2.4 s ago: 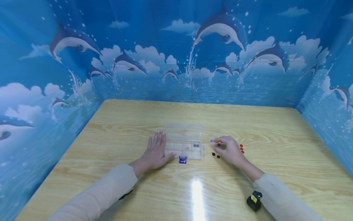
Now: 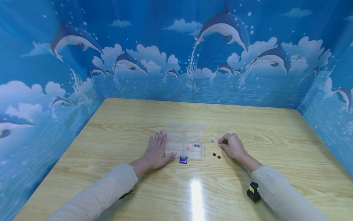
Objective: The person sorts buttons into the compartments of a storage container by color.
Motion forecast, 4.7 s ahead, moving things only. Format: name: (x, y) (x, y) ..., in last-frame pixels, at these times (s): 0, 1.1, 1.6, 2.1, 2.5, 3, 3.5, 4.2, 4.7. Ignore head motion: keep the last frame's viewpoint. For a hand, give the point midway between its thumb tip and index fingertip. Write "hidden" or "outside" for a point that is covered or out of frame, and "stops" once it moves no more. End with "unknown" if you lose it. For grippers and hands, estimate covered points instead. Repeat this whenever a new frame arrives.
bright pink button: (220, 144) (218, 145) (216, 144) (213, 143) (210, 143) (205, 143) (199, 142) (191, 143) (189, 145)
right hand: (219, 145) (219, 144) (217, 143) (214, 143) (212, 142) (207, 142) (201, 142) (192, 143) (190, 145)

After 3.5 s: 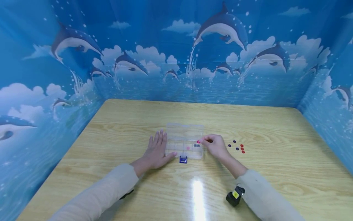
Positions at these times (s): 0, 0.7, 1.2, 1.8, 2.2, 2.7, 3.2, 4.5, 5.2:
bright pink button: (199, 142) (191, 142) (189, 145) stops
right hand: (200, 142) (192, 143) (189, 144) (192, 143) (199, 142) (210, 142) (214, 144) (213, 154) (213, 155)

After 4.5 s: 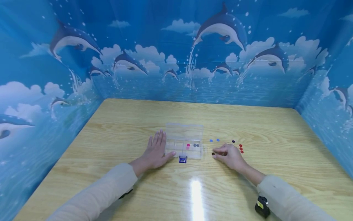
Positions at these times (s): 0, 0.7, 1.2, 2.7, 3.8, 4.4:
dark brown button: (213, 154) (213, 153) (214, 153) (212, 149) (199, 143) (195, 141)
right hand: (213, 154) (212, 155) (213, 155) (214, 149) (202, 143) (197, 141)

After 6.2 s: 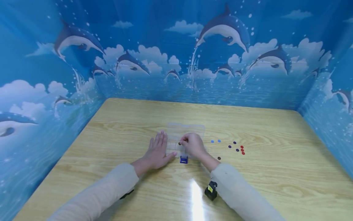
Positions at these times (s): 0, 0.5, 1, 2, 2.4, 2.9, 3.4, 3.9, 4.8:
right hand: (180, 143) (180, 143) (185, 141) (197, 148) (200, 149) (206, 152) (211, 154) (216, 157) (218, 158)

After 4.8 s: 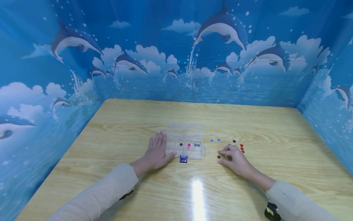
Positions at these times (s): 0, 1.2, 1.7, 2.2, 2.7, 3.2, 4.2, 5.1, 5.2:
dark brown button: (219, 157) (219, 157) (219, 156) (219, 156) (218, 155) (217, 154) (208, 147) (195, 144) (193, 144)
right hand: (218, 157) (218, 158) (219, 158) (219, 157) (219, 156) (218, 153) (209, 146) (196, 143) (195, 143)

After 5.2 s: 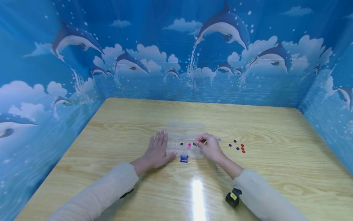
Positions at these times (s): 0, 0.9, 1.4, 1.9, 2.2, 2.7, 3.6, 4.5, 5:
dark brown button: (194, 144) (188, 142) (184, 141) (182, 143) stops
right hand: (195, 143) (188, 141) (184, 141) (181, 142) (181, 143) (184, 139) (203, 138) (213, 138) (214, 137)

